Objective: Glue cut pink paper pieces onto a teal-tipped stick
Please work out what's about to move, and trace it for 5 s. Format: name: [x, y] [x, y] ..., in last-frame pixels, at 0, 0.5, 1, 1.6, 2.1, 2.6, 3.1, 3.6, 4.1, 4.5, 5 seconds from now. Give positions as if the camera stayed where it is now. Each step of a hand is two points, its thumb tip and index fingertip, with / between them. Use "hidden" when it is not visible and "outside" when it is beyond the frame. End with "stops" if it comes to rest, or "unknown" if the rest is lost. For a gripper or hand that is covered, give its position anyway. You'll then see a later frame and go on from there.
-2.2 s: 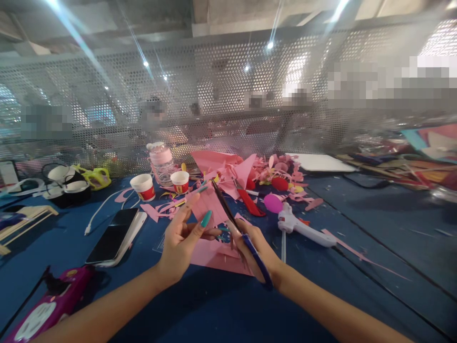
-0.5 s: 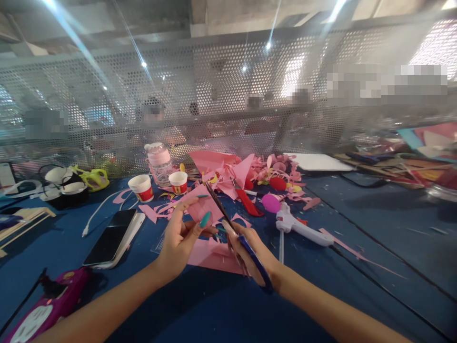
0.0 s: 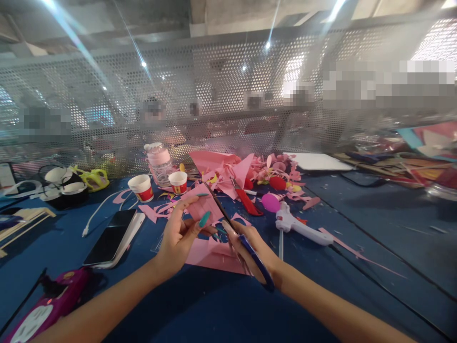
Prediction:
blue-handled scissors: [239, 235] [239, 235] [238, 236] [237, 237] [246, 218] [238, 235] [235, 236] stops
small pink paper piece: [204, 206] [203, 205] [203, 207] [203, 207] [200, 203] [192, 193] [192, 195] [193, 196] stops
left hand: [204, 220]/[198, 200] [202, 217]/[199, 200] [201, 217]/[199, 201] [202, 217]/[199, 202] [198, 214]/[193, 198] [193, 206]/[182, 183] [197, 209]/[186, 184] [196, 212]/[188, 186] stops
right hand: [226, 230]/[228, 242] [225, 231]/[228, 242] [222, 230]/[228, 242] [223, 230]/[227, 245] [234, 214]/[237, 230] [225, 231]/[226, 243] [220, 233]/[224, 243] [221, 231]/[226, 246] [221, 232]/[224, 243] [222, 231]/[225, 245] [221, 231]/[227, 246]

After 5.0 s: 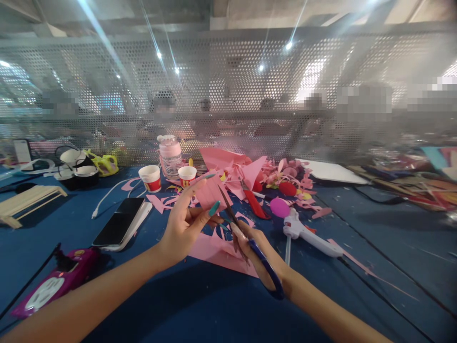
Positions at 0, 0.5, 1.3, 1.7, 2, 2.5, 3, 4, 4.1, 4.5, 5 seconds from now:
left hand: [212, 210]/[204, 181] [212, 211]/[204, 179] [212, 211]/[196, 176] [212, 211]/[196, 176] [212, 211]/[195, 176] [213, 212]/[197, 176] stops

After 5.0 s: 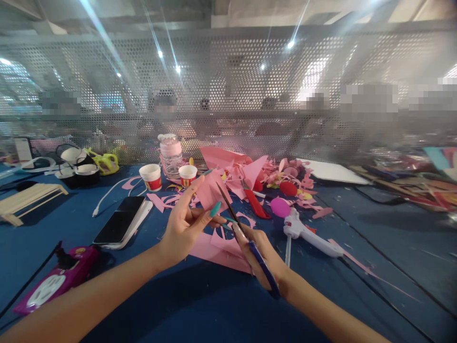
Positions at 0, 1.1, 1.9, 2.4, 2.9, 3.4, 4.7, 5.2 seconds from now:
blue-handled scissors: [246, 239] [246, 239] [246, 238] [249, 239] [258, 232] stops
small pink paper piece: [212, 191] [212, 192] [219, 204] [224, 196] [239, 193] [236, 194] [234, 199] [234, 198]
left hand: [214, 212]/[200, 177] [213, 212]/[199, 176] [208, 199]/[205, 195] [216, 188]/[218, 203] [234, 183]/[232, 203] [230, 187]/[226, 204] [226, 187]/[218, 210] [225, 185]/[216, 208]
right hand: [232, 226]/[235, 245] [232, 227]/[234, 244] [236, 229]/[233, 245] [238, 232]/[234, 244] [248, 225]/[240, 236] [247, 224]/[240, 235] [240, 226]/[242, 235] [240, 224]/[241, 236]

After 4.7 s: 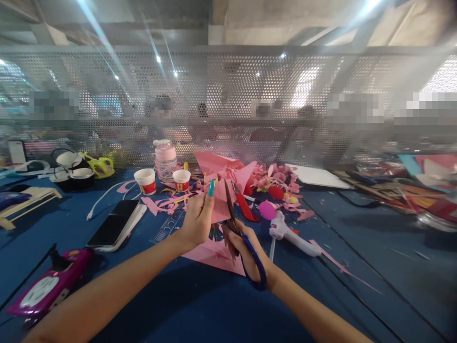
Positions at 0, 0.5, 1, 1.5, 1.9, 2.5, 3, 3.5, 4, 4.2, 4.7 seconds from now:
left hand: [212, 191]/[205, 213] [211, 190]/[203, 210] [206, 188]/[206, 205] [207, 189]/[208, 203] stops

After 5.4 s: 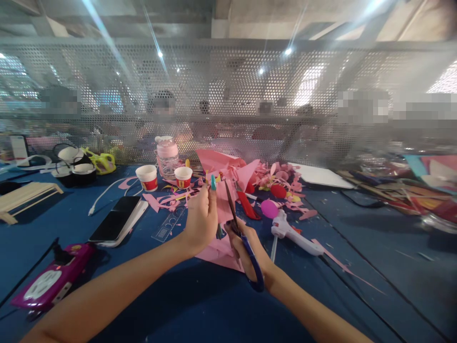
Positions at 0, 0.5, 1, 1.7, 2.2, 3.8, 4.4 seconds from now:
small pink paper piece: [224, 203] [224, 203] [225, 203] [227, 207] [228, 207] [230, 211] [230, 211]
left hand: [212, 188]/[215, 201] [213, 188]/[215, 202] [212, 188]/[216, 200] [215, 192]/[220, 205] [215, 193]/[221, 203] [219, 197]/[223, 207] [218, 197]/[223, 208]
right hand: [224, 227]/[230, 238] [226, 227]/[230, 238] [226, 227]/[229, 238] [227, 227]/[228, 234] [227, 227]/[229, 235] [230, 229]/[224, 231] [231, 228]/[221, 223]

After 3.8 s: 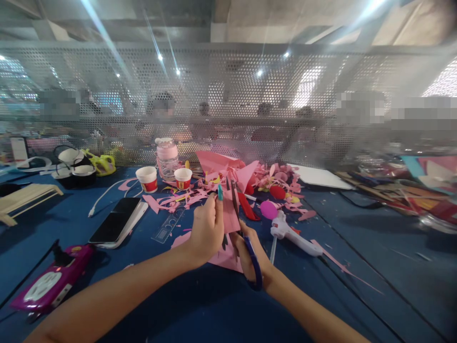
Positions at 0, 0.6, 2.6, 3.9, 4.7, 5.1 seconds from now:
blue-handled scissors: [243, 234] [244, 234] [255, 214] [237, 233] hidden hidden
small pink paper piece: [229, 212] [229, 212] hidden hidden [195, 201] [195, 201]
narrow pink paper strip: hidden hidden hidden [217, 201] [227, 212] [227, 216]
left hand: [219, 198]/[222, 208] [218, 199]/[222, 209] [201, 193]/[191, 189] [215, 199]/[223, 186] [228, 202]/[239, 203] [231, 202]/[234, 209]
right hand: [229, 230]/[224, 232] [230, 228]/[221, 224] [246, 208]/[249, 220] [239, 216]/[247, 217] [220, 223]/[225, 231] [222, 224]/[228, 232]

